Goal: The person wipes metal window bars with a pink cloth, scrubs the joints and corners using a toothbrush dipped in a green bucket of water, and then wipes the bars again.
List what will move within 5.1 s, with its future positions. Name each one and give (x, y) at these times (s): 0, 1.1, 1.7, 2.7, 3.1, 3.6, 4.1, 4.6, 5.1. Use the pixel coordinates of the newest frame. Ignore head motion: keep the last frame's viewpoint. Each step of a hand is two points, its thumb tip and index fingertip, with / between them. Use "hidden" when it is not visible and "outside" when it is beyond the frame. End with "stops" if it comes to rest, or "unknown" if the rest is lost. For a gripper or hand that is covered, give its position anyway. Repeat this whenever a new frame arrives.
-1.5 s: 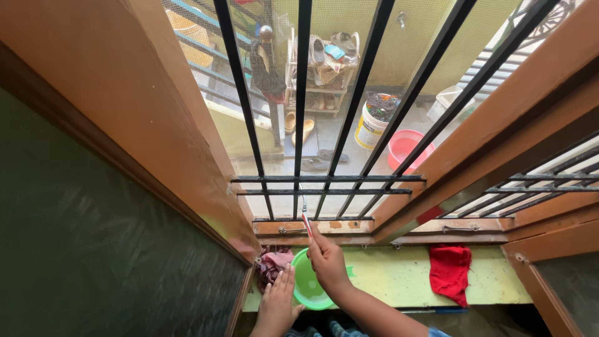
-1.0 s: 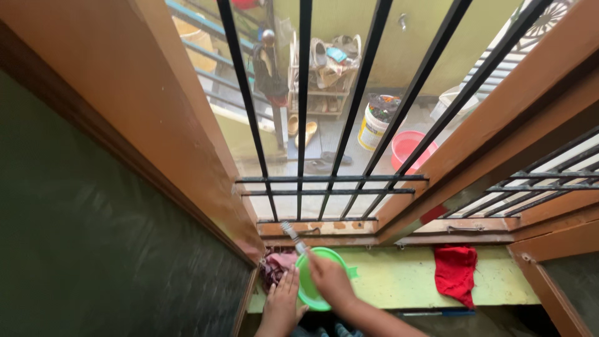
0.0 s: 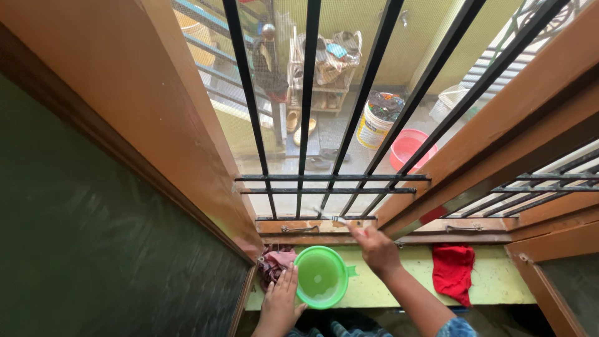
red and white toothbrush: (338, 219) (350, 215) (343, 214) (334, 284) (346, 284) (360, 222) (351, 226) (353, 235) (367, 219)
right hand: (364, 236)/(348, 222) (363, 226)/(352, 218) (354, 232)/(346, 220) (348, 295)/(346, 288) (366, 295)/(361, 285) (384, 243)/(370, 224) (375, 246)/(361, 229) (365, 253)/(363, 239) (382, 231)/(370, 220)

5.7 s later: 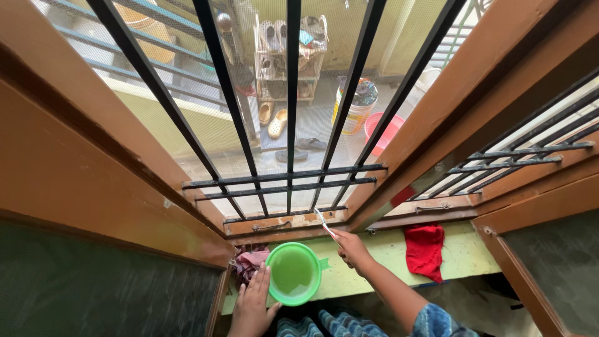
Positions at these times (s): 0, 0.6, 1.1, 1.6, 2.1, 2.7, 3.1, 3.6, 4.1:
red and white toothbrush: (325, 225) (328, 225) (312, 275) (363, 211) (358, 221) (339, 227) (354, 221) (347, 221) (344, 223)
left hand: (280, 306)/(267, 265) (278, 304)/(265, 265) (278, 297)/(269, 253) stops
right hand: (335, 236)/(327, 229) (337, 237)/(333, 228) (325, 285)/(326, 281) (379, 243)/(375, 221) (378, 255)/(371, 231) (354, 250)/(350, 233) (361, 228)/(347, 226) (357, 232)/(345, 233) (353, 229)/(349, 233)

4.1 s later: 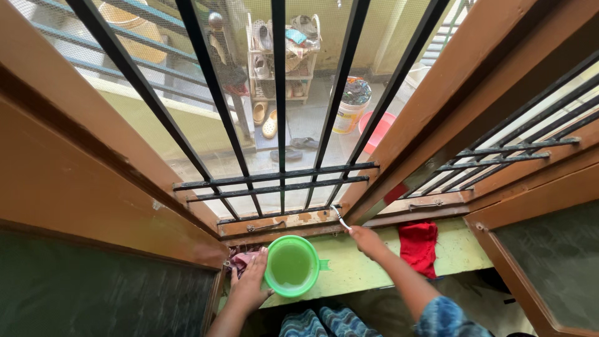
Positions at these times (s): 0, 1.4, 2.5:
red and white toothbrush: (342, 221) (330, 222) (301, 227)
left hand: (273, 293)/(264, 249) (274, 288)/(263, 250) (268, 283)/(256, 258)
right hand: (350, 227)/(346, 230) (333, 232)/(339, 233) (306, 238)/(314, 241)

